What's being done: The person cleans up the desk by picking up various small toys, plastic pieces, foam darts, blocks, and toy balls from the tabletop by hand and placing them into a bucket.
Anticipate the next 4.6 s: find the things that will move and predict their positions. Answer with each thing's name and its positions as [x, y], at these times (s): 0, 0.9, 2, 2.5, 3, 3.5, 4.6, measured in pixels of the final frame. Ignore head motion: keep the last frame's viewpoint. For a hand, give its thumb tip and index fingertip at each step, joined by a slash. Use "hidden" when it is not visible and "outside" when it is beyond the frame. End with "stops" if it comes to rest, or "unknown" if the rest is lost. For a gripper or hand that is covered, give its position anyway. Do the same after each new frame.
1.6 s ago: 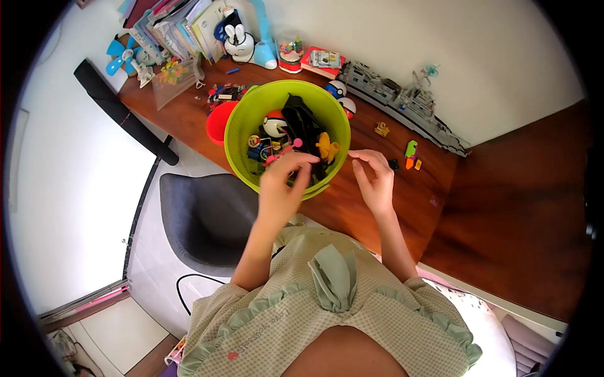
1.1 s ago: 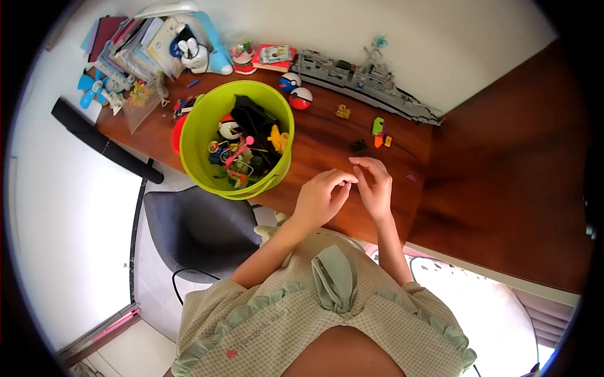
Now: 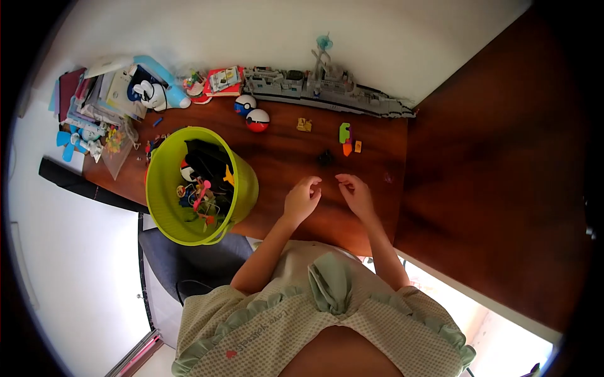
dark green toy vehicle: [326, 157] [326, 165] [282, 201] [237, 212] [190, 210] [169, 205] hidden
left hand: [319, 190]/[319, 180] [329, 181]/[317, 161] [277, 215]/[265, 193] [228, 227]/[218, 213] [188, 218]/[178, 204] [165, 211]/[160, 203] [185, 215]/[182, 207]
right hand: [341, 185]/[338, 177] [331, 170]/[335, 163] [290, 208]/[293, 188] [247, 219]/[244, 197] [208, 217]/[197, 198] [188, 210]/[177, 193] [203, 212]/[198, 204]

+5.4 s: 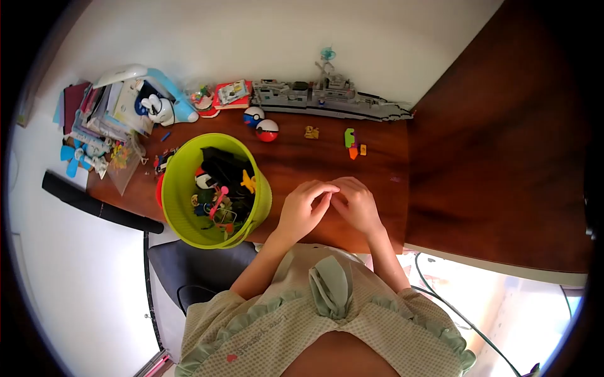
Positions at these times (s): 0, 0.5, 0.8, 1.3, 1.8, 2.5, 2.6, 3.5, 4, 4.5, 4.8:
small yellow toy car: [363, 150] [363, 150] [363, 150] [363, 150] [366, 163] [354, 177] [348, 180] [293, 195] [262, 198] [223, 202] [207, 206]
left hand: [327, 195]/[334, 189] [348, 184]/[352, 180] [361, 180]/[362, 172] [361, 165]/[355, 152] [361, 173]/[358, 163] [352, 179]/[355, 175] [347, 183]/[349, 179] [291, 200]/[295, 194] [258, 206]/[264, 198] [223, 207]/[224, 197] [207, 210]/[207, 200]
right hand: [334, 197]/[331, 186] [354, 187]/[353, 179] [367, 172]/[364, 162] [368, 157]/[369, 140] [364, 169]/[368, 159] [356, 186]/[359, 168] [351, 191]/[353, 170] [300, 209]/[296, 185] [263, 210]/[258, 192] [234, 213]/[218, 191] [213, 211]/[201, 197]

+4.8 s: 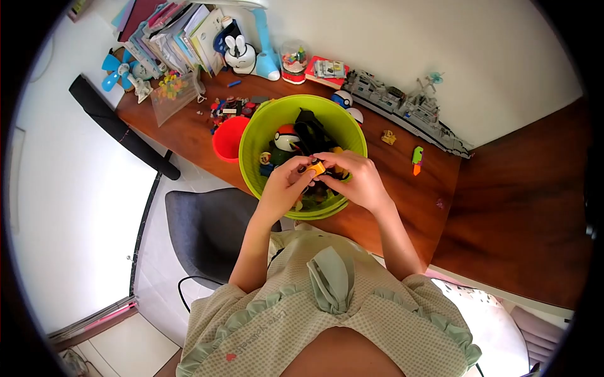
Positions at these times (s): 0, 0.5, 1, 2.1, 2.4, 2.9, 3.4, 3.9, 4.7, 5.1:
translucent purple plastic piece: [440, 203] [440, 203] [440, 203] [440, 203] [440, 203] [440, 203] [432, 201] [412, 204] [375, 191] [368, 186]
left hand: [312, 173]/[314, 162] [286, 167]/[292, 155] [323, 179]/[328, 166] [430, 231]/[434, 218] [434, 226]/[437, 213] [431, 214]/[434, 201] [427, 211]/[431, 196] [403, 211]/[404, 199] [369, 202]/[365, 187] [362, 199]/[359, 183]
right hand: [323, 176]/[320, 157] [300, 170]/[293, 156] [336, 184]/[331, 177] [432, 228]/[430, 224] [436, 224]/[436, 219] [437, 212]/[447, 203] [431, 212]/[438, 198] [417, 210]/[420, 202] [381, 195]/[381, 187] [370, 187]/[373, 177]

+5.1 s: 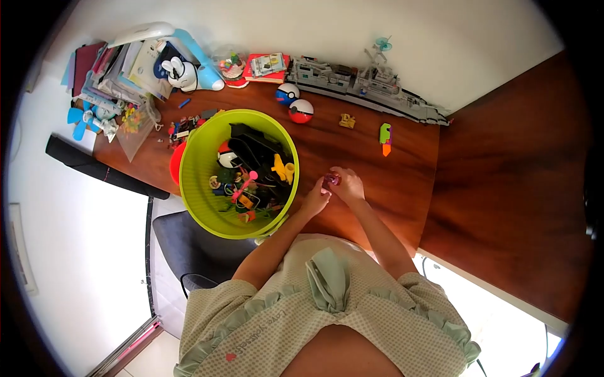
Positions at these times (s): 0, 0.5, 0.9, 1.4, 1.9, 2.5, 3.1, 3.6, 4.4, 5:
translucent purple plastic piece: [332, 179] [336, 182] [338, 186] [293, 194] [240, 191] hidden hidden hidden hidden hidden
green, purple and orange toy knife: [385, 138] [385, 138] [385, 138] [385, 138] [385, 138] [385, 138] [385, 138] [385, 138] [386, 136] [378, 156]
left hand: [329, 193]/[324, 176] [334, 196]/[328, 177] [340, 207]/[329, 181] [304, 229]/[284, 189] [256, 222]/[244, 191] [294, 212]/[301, 198] [375, 205]/[376, 197] [384, 185]/[384, 173] [379, 156]/[379, 139] [373, 158]/[365, 140]
right hand: [331, 181]/[333, 171] [336, 185]/[337, 175] [341, 190]/[342, 176] [301, 195]/[296, 179] [258, 192]/[246, 176] [316, 193]/[306, 182] [373, 201]/[370, 185] [388, 178]/[388, 167] [383, 150]/[394, 133] [383, 168]/[387, 154]

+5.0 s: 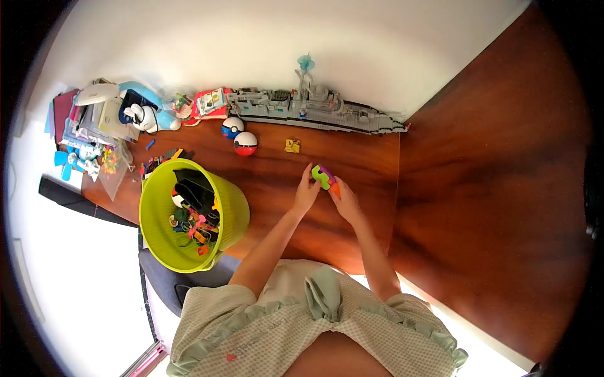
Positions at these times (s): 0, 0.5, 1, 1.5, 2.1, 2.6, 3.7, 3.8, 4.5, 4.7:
green, purple and orange toy knife: [325, 179] [316, 195] [296, 210] [266, 222] [222, 226] [190, 223] stops
left hand: [320, 181]/[311, 164] [310, 205]/[302, 184] [295, 221]/[286, 199] [255, 234]/[246, 210] [202, 245]/[192, 221] [175, 244]/[167, 224] [245, 249]/[232, 221] [250, 247]/[237, 219] [270, 180]/[261, 165] [262, 169]/[252, 157]
right hand: [330, 191]/[335, 175] [332, 203]/[337, 184] [305, 221]/[304, 201] [264, 242]/[261, 217] [214, 250]/[200, 225] [186, 237]/[173, 224] [243, 222]/[225, 205] [247, 221]/[230, 204] [271, 181]/[262, 165] [265, 170]/[258, 154]

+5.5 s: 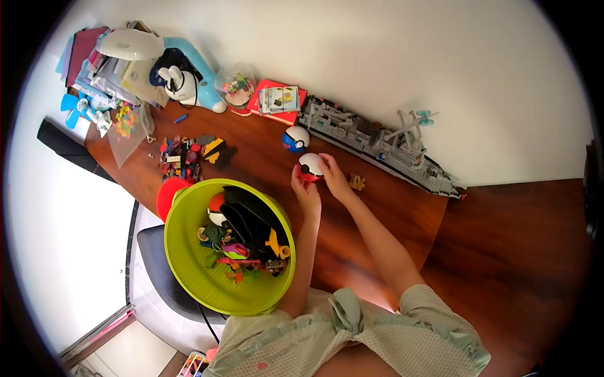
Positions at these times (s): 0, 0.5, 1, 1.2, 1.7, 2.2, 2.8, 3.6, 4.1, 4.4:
red and white Poké Ball: [311, 168] [331, 191] [352, 241] [351, 261] [287, 281] [253, 270] [251, 273] stops
left hand: [311, 182]/[295, 165] [332, 211]/[315, 185] [344, 270]/[337, 248] [341, 295]/[335, 276] [278, 320]/[259, 304] [237, 303]/[228, 281] [249, 312]/[254, 301] [339, 266]/[346, 256] [349, 221]/[348, 206] [350, 199]/[345, 182]
right hand: [319, 162]/[319, 155] [339, 198]/[344, 180] [361, 259]/[372, 234] [359, 281]/[372, 255] [299, 313]/[306, 290] [271, 300]/[265, 282] [280, 300]/[273, 295] [356, 269]/[354, 261] [362, 237]/[362, 224] [358, 208]/[363, 192]

